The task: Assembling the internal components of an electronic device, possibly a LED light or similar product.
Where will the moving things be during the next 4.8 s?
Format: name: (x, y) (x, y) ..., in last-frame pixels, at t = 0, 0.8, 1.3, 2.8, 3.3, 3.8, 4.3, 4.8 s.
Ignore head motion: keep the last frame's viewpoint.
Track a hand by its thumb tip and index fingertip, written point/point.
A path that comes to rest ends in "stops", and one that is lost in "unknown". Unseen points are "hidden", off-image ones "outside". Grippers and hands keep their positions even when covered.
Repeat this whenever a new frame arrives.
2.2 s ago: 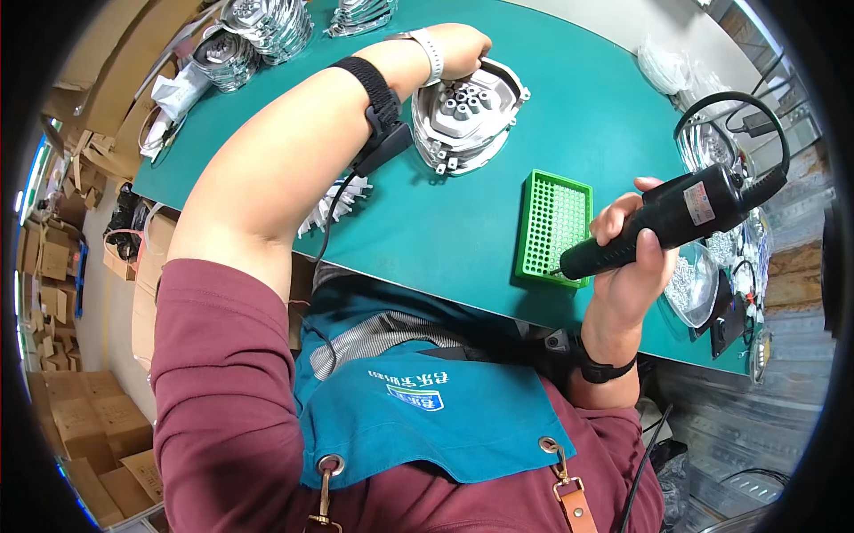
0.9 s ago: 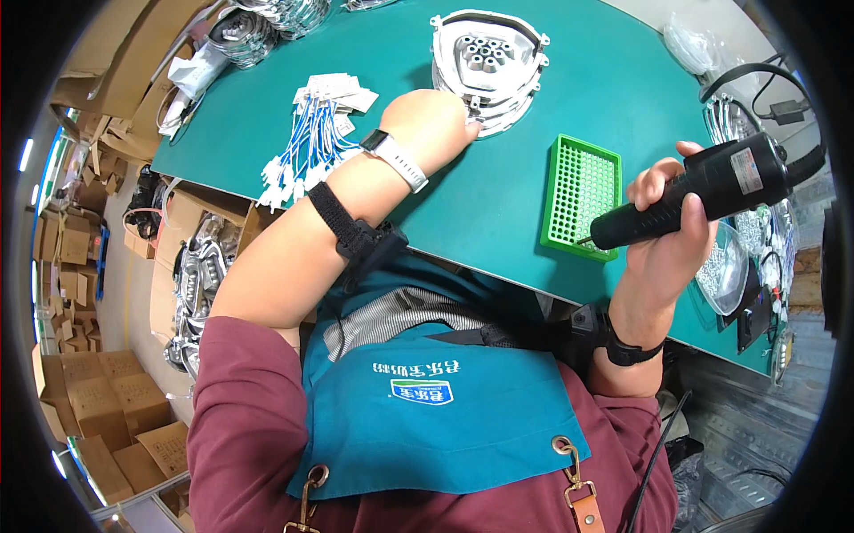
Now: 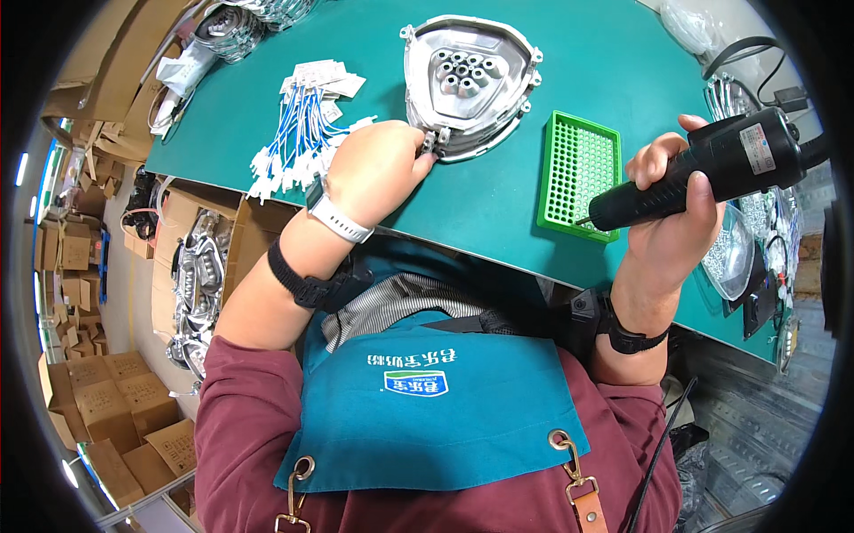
black electric screwdriver: (707, 171) (701, 177) (696, 179) (699, 175) (722, 200) (707, 173) (689, 161) (738, 212)
chrome lamp reflector housing: (470, 77) (461, 86) (464, 100) (455, 127) (468, 120) (464, 123) (471, 138) (471, 138)
left hand: (428, 158)/(408, 156) (425, 158)/(407, 159) (420, 175)/(402, 172) (416, 236)/(414, 215) (453, 244)/(479, 187) (454, 214)/(464, 196) (309, 37)/(307, 23) (318, 55)/(313, 35)
right hand: (699, 171)/(680, 115) (710, 182)/(687, 118) (710, 181)/(685, 116) (714, 179)/(688, 112) (737, 203)/(725, 145) (715, 164)/(715, 121) (693, 149)/(690, 108) (772, 223)/(762, 134)

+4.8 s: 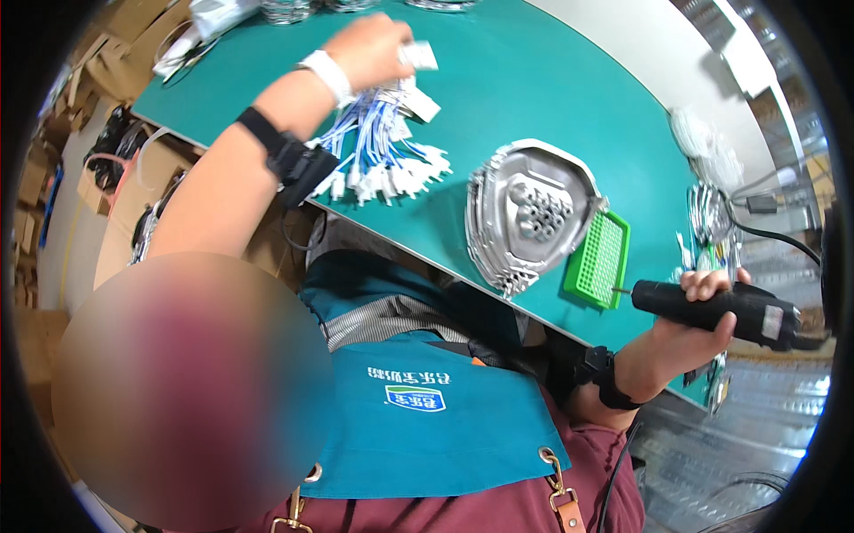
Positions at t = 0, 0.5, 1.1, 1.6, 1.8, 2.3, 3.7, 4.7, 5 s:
black electric screwdriver: (714, 309) (718, 358) (689, 305) (680, 279) (679, 252) (708, 309) (719, 335) (658, 243) (682, 242)
white LED board with wire: (418, 56) (541, 135) (547, 219) (545, 217) (543, 218) (544, 213) (546, 216) (533, 217) hidden
left hand: (403, 65)/(404, 41) (498, 156)/(527, 106) (526, 235)/(553, 200) (523, 234)/(548, 201) (523, 232)/(551, 204) (526, 230)/(550, 200) (520, 234)/(543, 189) (525, 234)/(537, 197) (536, 228)/(534, 203)
right hand: (734, 320)/(739, 266) (730, 431)/(777, 349) (701, 361)/(742, 246) (689, 332)/(715, 218) (685, 299)/(694, 184) (730, 328)/(740, 271) (746, 357)/(758, 303) (681, 287)/(698, 183) (715, 263)/(720, 196)

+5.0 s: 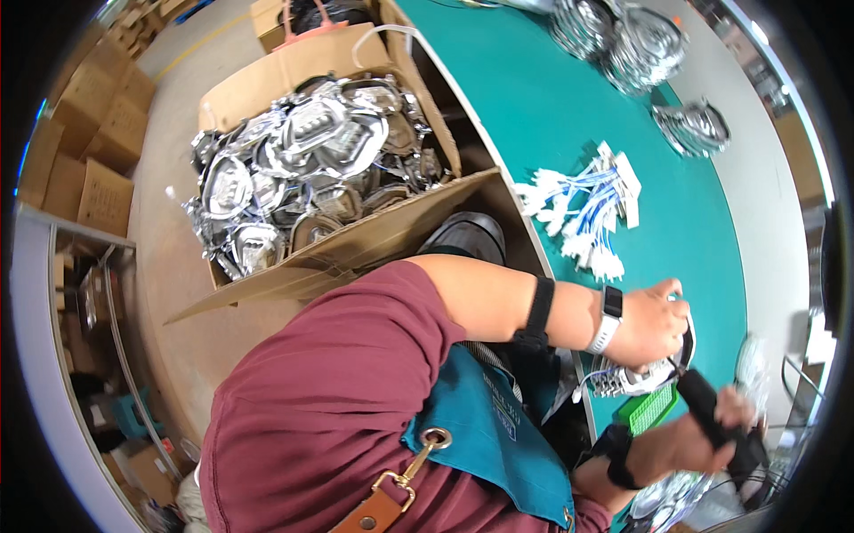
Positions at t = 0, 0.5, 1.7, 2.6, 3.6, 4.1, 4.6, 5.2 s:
black electric screwdriver: (721, 429) (685, 506) (691, 455) (693, 465) (692, 504) (727, 432) (734, 408) (734, 410)
chrome lamp reflector housing: (660, 346) (660, 346) (674, 312) hidden hidden hidden hidden hidden
white LED board with wire: hidden hidden hidden hidden (709, 303) (644, 358) stops
left hand: (644, 360)/(657, 344) (637, 369)/(657, 344) (688, 257)/(689, 249) (652, 213)/(647, 214) (684, 307)/(712, 279) (630, 359)/(655, 347) stops
right hand: (730, 450)/(754, 417) outside/(707, 523) (694, 437)/(710, 436) (700, 458)/(718, 450) outside/(730, 509) (735, 437)/(757, 399) (722, 412)/(750, 366) (732, 440)/(757, 374)

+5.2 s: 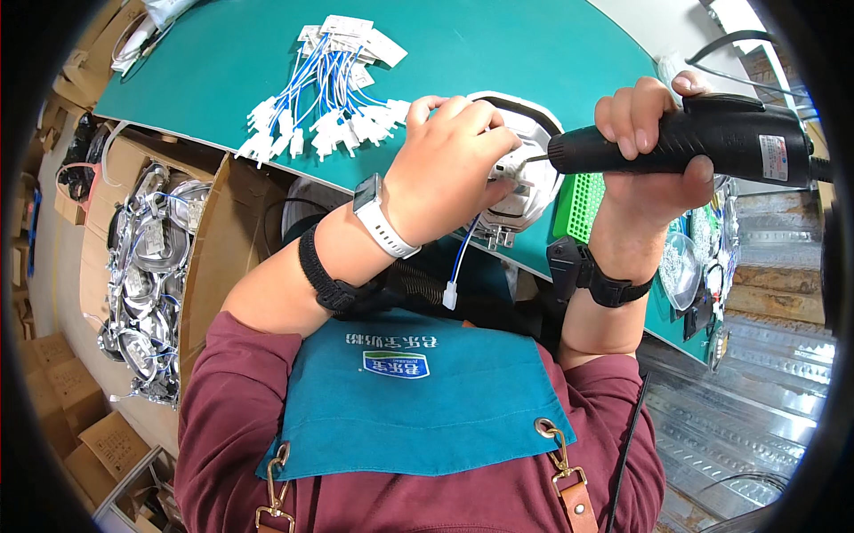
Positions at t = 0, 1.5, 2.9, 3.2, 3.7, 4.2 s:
black electric screwdriver: (687, 140) (697, 204) (657, 152) (660, 99) (712, 261) (697, 222)
chrome lamp reflector housing: (504, 163) (504, 163) (504, 163) (504, 163) (538, 147) (95, 230)
white LED board with wire: (510, 165) (512, 167) (510, 169) (510, 170) (531, 139) hidden
left hand: (500, 182)/(518, 148) (494, 185)/(511, 146) (498, 191)/(511, 153) (494, 189)/(505, 155) (524, 163)/(525, 103) (91, 243)/(99, 225)
right hand: (723, 187)/(677, 67) (702, 224)/(684, 160) (697, 169)/(678, 76) (678, 129)/(625, 29) (726, 270)/(738, 220) (702, 237)/(700, 178)

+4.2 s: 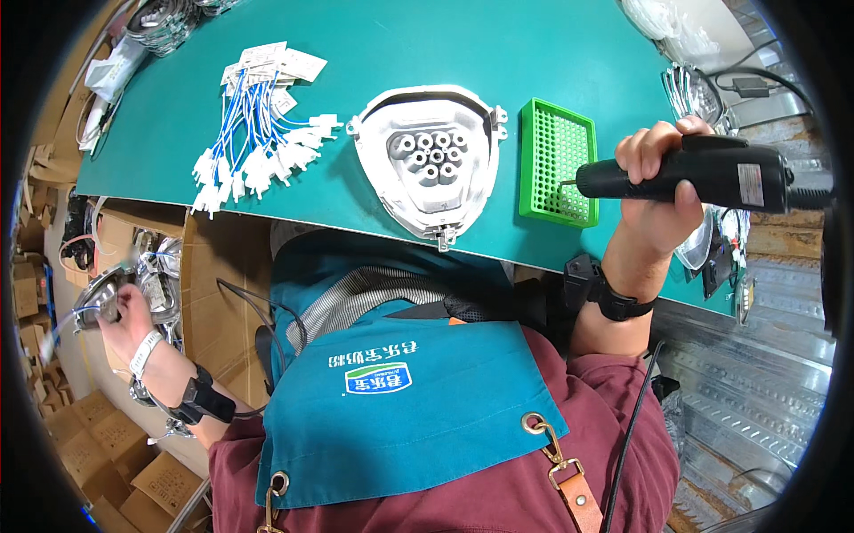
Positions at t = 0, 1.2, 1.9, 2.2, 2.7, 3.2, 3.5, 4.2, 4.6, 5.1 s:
black electric screwdriver: (687, 173) (658, 106) (660, 156) (619, 121) (561, 51) (706, 200) (687, 179) (694, 163) (619, 162) (551, 85)
white LED board with wire: hidden (300, 42) (437, 157) (436, 158) stops
left hand: (100, 307)/(104, 290) (285, 57)/(300, 28) (434, 179)/(432, 135) (440, 182)/(437, 137) (440, 180)/(433, 138) (444, 178)/(432, 138) (440, 181)/(431, 142) (430, 180)/(421, 135) (430, 186)/(421, 146) (434, 186)/(428, 144)
right hand: (695, 194)/(681, 115) (624, 94)/(642, 76) (695, 166)/(698, 53) (593, 108)/(613, 17) (495, 80)/(490, 2) (732, 203)/(734, 132) (693, 170)/(699, 127) (681, 132)/(704, 109) (648, 163)/(672, 58) (525, 83)/outside

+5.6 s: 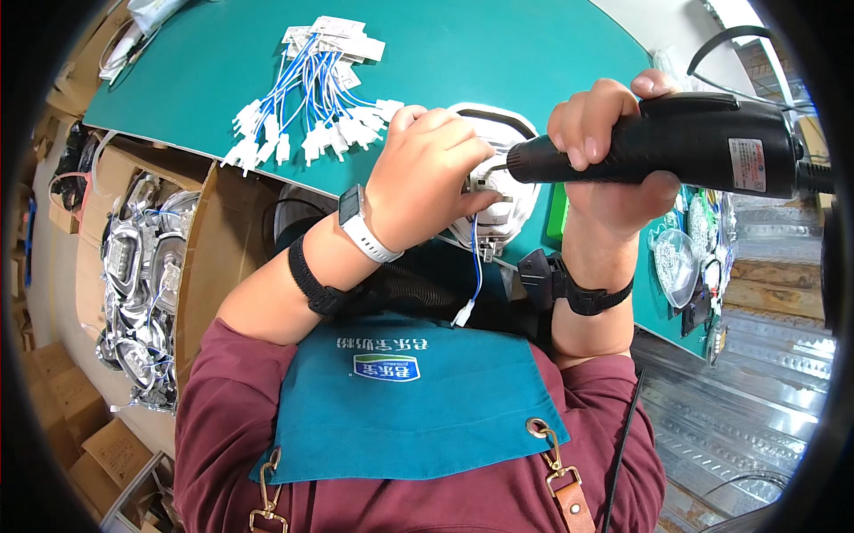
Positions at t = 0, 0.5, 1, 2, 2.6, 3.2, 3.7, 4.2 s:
black electric screwdriver: (660, 144) (680, 133) (698, 231) (690, 197) (718, 282) (705, 251) (660, 167) (646, 156)
chrome lamp reflector housing: (486, 173) (476, 174) (90, 173) hidden hidden hidden hidden hidden
white LED board with wire: hidden hidden hidden (362, 50) (345, 27) (493, 182) stops
left hand: (481, 195)/(489, 160) (477, 198)/(481, 162) (70, 211)/(79, 176) (346, 46)/(358, 25) (326, 28)/(335, 10) (473, 200)/(489, 162) (461, 207)/(485, 168) (466, 207)/(487, 172)
right hand: (685, 206)/(625, 60) (733, 166)/(641, 39) (721, 239)/(715, 191) (687, 178)/(704, 167) (744, 299)/(753, 247) (736, 274)/(752, 194) (617, 146)/(648, 97) (610, 143)/(637, 93)

